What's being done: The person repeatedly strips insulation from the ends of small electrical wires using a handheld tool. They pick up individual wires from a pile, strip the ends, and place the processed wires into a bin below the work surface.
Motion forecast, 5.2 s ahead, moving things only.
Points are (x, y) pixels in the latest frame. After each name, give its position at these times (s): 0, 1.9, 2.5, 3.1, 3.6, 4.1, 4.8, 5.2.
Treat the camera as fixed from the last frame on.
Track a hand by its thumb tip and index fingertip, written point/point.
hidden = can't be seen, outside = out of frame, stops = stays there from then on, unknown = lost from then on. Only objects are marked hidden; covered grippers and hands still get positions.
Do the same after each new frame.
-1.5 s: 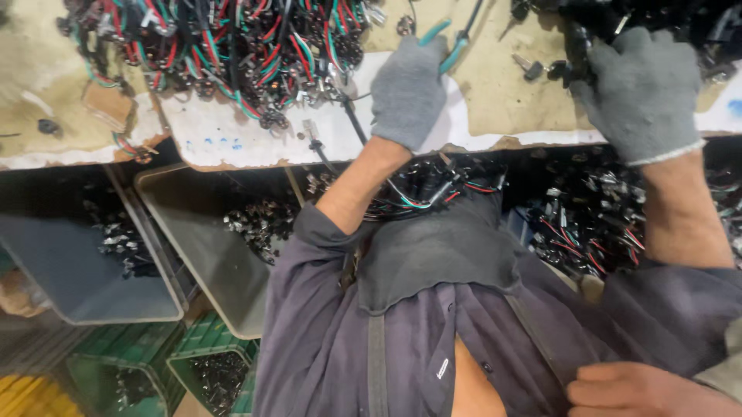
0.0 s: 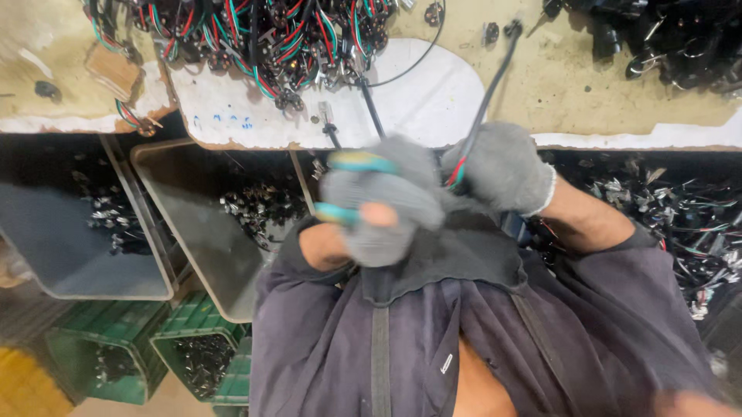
teal-handled pliers: (351, 188) (350, 59) (423, 114) (404, 105) (401, 147) (420, 166) (367, 158) (395, 154)
sleeved wire harness: hidden hidden (433, 56) (424, 53) (452, 89) (443, 86) (428, 79) (417, 73)
black ignition switch: hidden hidden hidden (500, 153) (464, 170) (454, 165) hidden hidden
left hand: (397, 235)/(420, 216) (403, 48)/(359, 27) (426, 119)/(422, 111) (414, 110)/(409, 103) (429, 167)/(435, 133) (438, 175)/(449, 148) (403, 173)/(419, 185) (452, 161)/(451, 150)
right hand: (449, 192)/(464, 168) (685, 53)/(654, 47) (516, 127)/(508, 129) (468, 145)/(489, 134) (438, 195)/(458, 153) (428, 188)/(429, 147) (434, 201)/(443, 175) (423, 170)/(429, 144)

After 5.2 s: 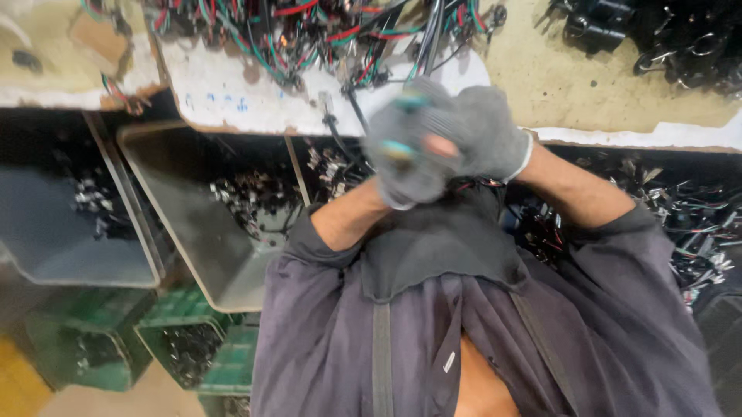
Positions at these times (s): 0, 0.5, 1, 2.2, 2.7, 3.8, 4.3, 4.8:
teal-handled pliers: (403, 127) (395, 107) (392, 27) (387, 83) (443, 153) (425, 40) (438, 27) (431, 125)
sleeved wire harness: (427, 49) (523, 54) hidden hidden hidden hidden hidden hidden
sleeved wire harness: hidden hidden (491, 43) (435, 31) (497, 68) hidden hidden hidden
black ignition switch: hidden hidden hidden (563, 124) (479, 153) hidden hidden hidden
sleeved wire harness: hidden hidden hidden hidden hidden (416, 2) (488, 2) (506, 75)
black ignition switch: hidden hidden hidden hidden hidden hidden (656, 81) (483, 152)
left hand: (461, 135)/(459, 126) (428, 105)/(404, 91) (410, 50)/(397, 31) (423, 102)/(436, 62) (456, 163)/(457, 138) (438, 71)/(423, 48) (446, 46)/(449, 10) (464, 145)/(472, 113)
right hand: (427, 151)/(434, 125) (504, 109)/(497, 95) (502, 164)/(508, 143) (529, 104)/(548, 94) (438, 175)/(457, 134) (609, 31)/(614, 24) (609, 62)/(637, 43) (450, 180)/(454, 119)

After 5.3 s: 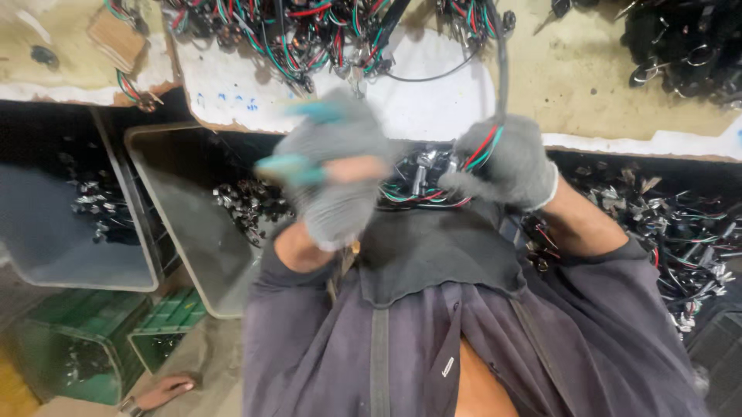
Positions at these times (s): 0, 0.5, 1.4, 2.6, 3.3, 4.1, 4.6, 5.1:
teal-handled pliers: (304, 144) (388, 173) (427, 95) (385, 139) (436, 139) (453, 226) (435, 106) (399, 70)
sleeved wire harness: hidden hidden (461, 45) (459, 91) (467, 78) hidden hidden hidden
sleeved wire harness: hidden hidden hidden hidden hidden hidden (439, 45) (416, 19)
left hand: (406, 197)/(398, 181) (463, 209)/(463, 197) (417, 104)/(423, 96) (434, 161)/(437, 119) (474, 159)/(484, 123) (480, 264)/(487, 244) (427, 114)/(422, 102) (420, 99)/(408, 71)
right hand: (441, 190)/(461, 167) (429, 215)/(413, 194) (599, 24)/(600, 28) (495, 150)/(492, 149) (459, 211)/(466, 137) (437, 235)/(442, 205) unknown

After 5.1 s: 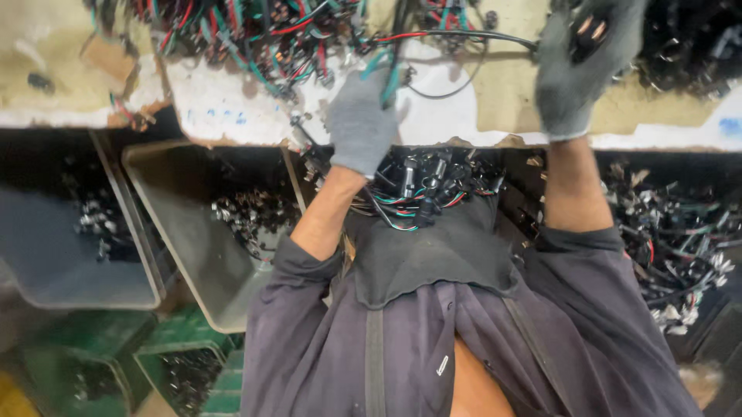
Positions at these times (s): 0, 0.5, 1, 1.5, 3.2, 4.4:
teal-handled pliers: (384, 79) (408, 125) (345, 207) (330, 59) (362, 97) (359, 113)
sleeved wire harness: (398, 29) (448, 86) (418, 96) (419, 105) hidden hidden
black ignition switch: hidden (465, 152) (473, 142) (481, 132) hidden hidden
sleeved wire harness: hidden hidden hidden (425, 47) (399, 55) (397, 42)
black ignition switch: hidden hidden hidden hidden (636, 22) (462, 152)
left hand: (406, 106)/(392, 79) (436, 149)/(441, 109) (399, 258)/(418, 231) (375, 72)/(358, 49) (377, 101)/(363, 89) (387, 117)/(392, 88)

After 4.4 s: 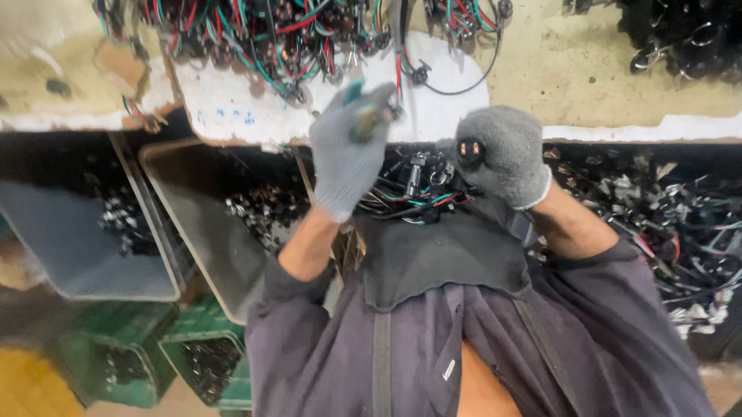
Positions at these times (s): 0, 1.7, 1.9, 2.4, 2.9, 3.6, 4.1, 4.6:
teal-handled pliers: (363, 114) (391, 96) (389, 103) (381, 115) (360, 148) (397, 15) (408, 90) (382, 93)
sleeved wire harness: hidden (413, 37) (416, 44) (420, 49) (463, 73) hidden hidden hidden
black ignition switch: hidden outside (593, 50) (491, 129) (467, 155) hidden hidden hidden
left hand: (392, 118)/(397, 87) (398, 105)/(397, 94) (399, 118)/(403, 104) (408, 124)/(409, 91) (405, 175)/(406, 152) (425, 26)/(413, 19) (427, 114)/(407, 105) (389, 100)/(388, 95)
right hand: (442, 149)/(460, 136) outside (548, 31)/(591, 16) (456, 117)/(480, 108) (428, 177)/(449, 141) (455, 197)/(454, 165) unknown

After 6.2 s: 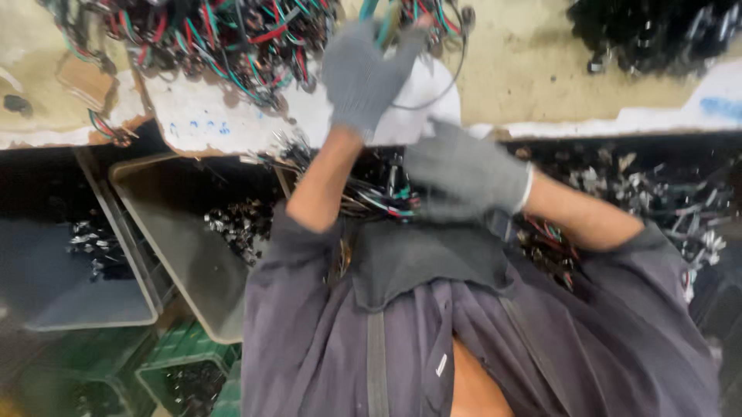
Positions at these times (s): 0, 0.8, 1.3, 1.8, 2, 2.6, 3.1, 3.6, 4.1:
teal-handled pliers: (380, 17) (368, 64) (347, 103) (345, 136) (393, 144) (361, 237) (473, 33) (378, 80) (369, 75)
sleeved wire harness: hidden (383, 20) (412, 63) (440, 71) (431, 82) (407, 98) hidden hidden hidden
black ignition switch: hidden hidden (462, 126) (451, 150) (446, 165) hidden hidden hidden hidden
black ignition switch: hidden hidden hidden hidden hidden hidden hidden (552, 21) (488, 120)
left hand: (437, 24)/(401, 38) (382, 80)/(371, 64) (396, 124)/(396, 88) (407, 144)/(396, 120) (420, 155)/(414, 145) (417, 313)/(436, 291) (492, 43)/(465, 35) (382, 88)/(380, 77) (381, 89)/(374, 82)

